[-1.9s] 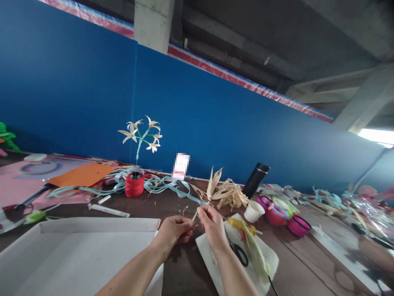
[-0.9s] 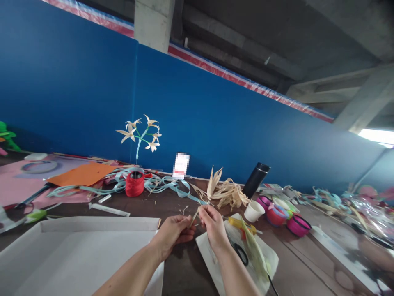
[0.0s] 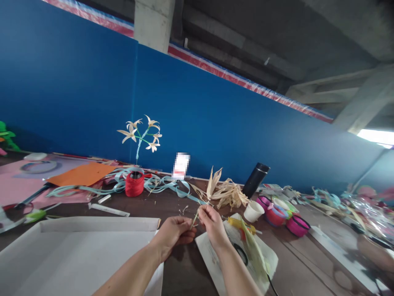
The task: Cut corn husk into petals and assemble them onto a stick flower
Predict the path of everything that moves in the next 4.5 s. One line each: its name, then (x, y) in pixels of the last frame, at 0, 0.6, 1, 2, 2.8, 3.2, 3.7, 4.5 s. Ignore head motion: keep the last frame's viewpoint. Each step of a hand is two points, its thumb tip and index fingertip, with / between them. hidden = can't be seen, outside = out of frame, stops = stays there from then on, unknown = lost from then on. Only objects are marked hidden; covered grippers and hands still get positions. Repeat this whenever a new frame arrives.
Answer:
right hand: (200, 209)/(200, 215) (200, 210)/(200, 215) (199, 211)/(198, 217) (197, 214)/(198, 219) (199, 211)/(193, 212) (196, 214)/(190, 213) stops

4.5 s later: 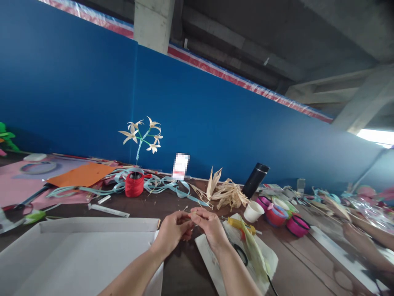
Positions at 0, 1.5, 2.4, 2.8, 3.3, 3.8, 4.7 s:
left hand: (196, 220)/(193, 220) (188, 212)/(189, 219) (188, 213)/(187, 218) (188, 212)/(189, 216) (185, 208)/(185, 211) (180, 204)/(180, 206) (181, 205)/(180, 205)
right hand: (193, 215)/(190, 216) (188, 221)/(192, 214) (190, 217)/(187, 225) (190, 218)/(186, 226) (185, 224)/(181, 224) (187, 221)/(183, 217) (183, 221)/(184, 227)

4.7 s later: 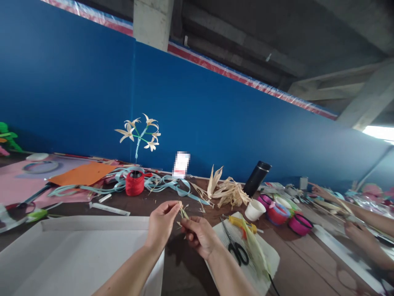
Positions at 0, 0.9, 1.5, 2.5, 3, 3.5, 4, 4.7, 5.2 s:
left hand: (180, 204)/(180, 203) (181, 204)/(181, 205) (182, 204)/(182, 204) (182, 204)/(182, 204) (183, 204)/(184, 206) (184, 204)/(184, 207) (183, 204)/(182, 207) (182, 205)/(181, 208) (185, 206)/(186, 209)
right hand: (183, 220)/(184, 226) (185, 221)/(183, 219) (184, 225)/(184, 219) (186, 215)/(184, 219) (189, 215)/(187, 220) (188, 217)/(187, 221) (190, 213)/(187, 219) (188, 213)/(185, 226) (188, 218)/(188, 224)

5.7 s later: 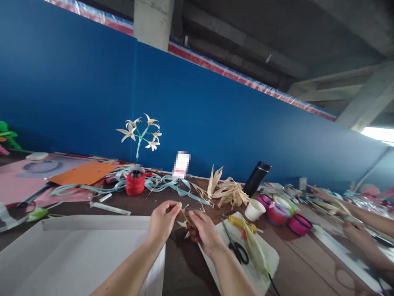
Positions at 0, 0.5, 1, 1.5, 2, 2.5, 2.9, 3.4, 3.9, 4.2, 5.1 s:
left hand: (182, 204)/(182, 207) (179, 203)/(178, 208) (179, 203)/(178, 208) (178, 204)/(177, 208) (180, 204)/(178, 209) (179, 205)/(179, 207) (182, 206)/(183, 209) (185, 206)/(186, 209) (184, 207)/(185, 210) (186, 208)/(187, 208) (189, 212)/(188, 219)
right hand: (191, 212)/(187, 216) (188, 224)/(184, 211) (186, 219)/(183, 219) (189, 221)/(182, 212) (185, 220)/(182, 219) (187, 215)/(187, 218) (187, 214)/(188, 218) (187, 216)/(187, 217) (188, 216)/(185, 217) (187, 215)/(186, 218) (194, 210)/(194, 214)

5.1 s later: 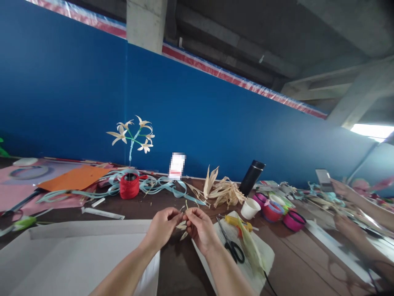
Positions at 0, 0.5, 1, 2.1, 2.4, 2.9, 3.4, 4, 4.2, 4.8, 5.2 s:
left hand: (184, 214)/(183, 220) (182, 215)/(185, 219) (181, 215)/(182, 220) (184, 217)/(182, 223) (181, 214)/(181, 220) (176, 204)/(178, 202) (179, 205)/(180, 209) (177, 205)/(176, 211) (177, 205)/(177, 210) (176, 203)/(180, 205) (180, 209)/(182, 210)
right hand: (189, 211)/(189, 215) (187, 212)/(186, 212) (183, 218)/(180, 217) (187, 214)/(184, 212) (187, 216)/(183, 216) (186, 214)/(183, 215) (185, 215)/(181, 216) (182, 217)/(179, 217) (182, 217)/(179, 218) (182, 217)/(180, 218) (184, 218)/(184, 222)

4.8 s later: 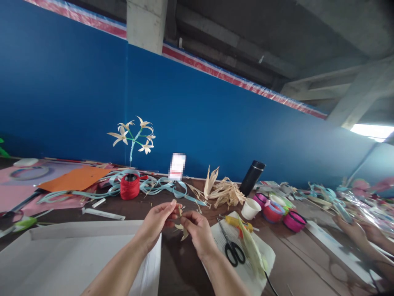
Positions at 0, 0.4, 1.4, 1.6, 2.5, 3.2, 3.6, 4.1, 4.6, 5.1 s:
left hand: (177, 203)/(181, 205) (181, 210)/(183, 211) (181, 210)/(180, 215) (182, 210)/(182, 215) (181, 210)/(182, 213) (182, 211)/(185, 210) (183, 213)/(182, 217) (183, 212)/(181, 218) (183, 214)/(182, 218) (179, 207)/(185, 207)
right hand: (183, 218)/(180, 219) (185, 219)/(184, 222) (183, 215)/(181, 219) (183, 215)/(183, 220) (183, 216)/(184, 224) (185, 217)/(185, 223) (185, 220)/(187, 225) (185, 219)/(186, 225) (186, 219)/(187, 225) (187, 216)/(187, 220)

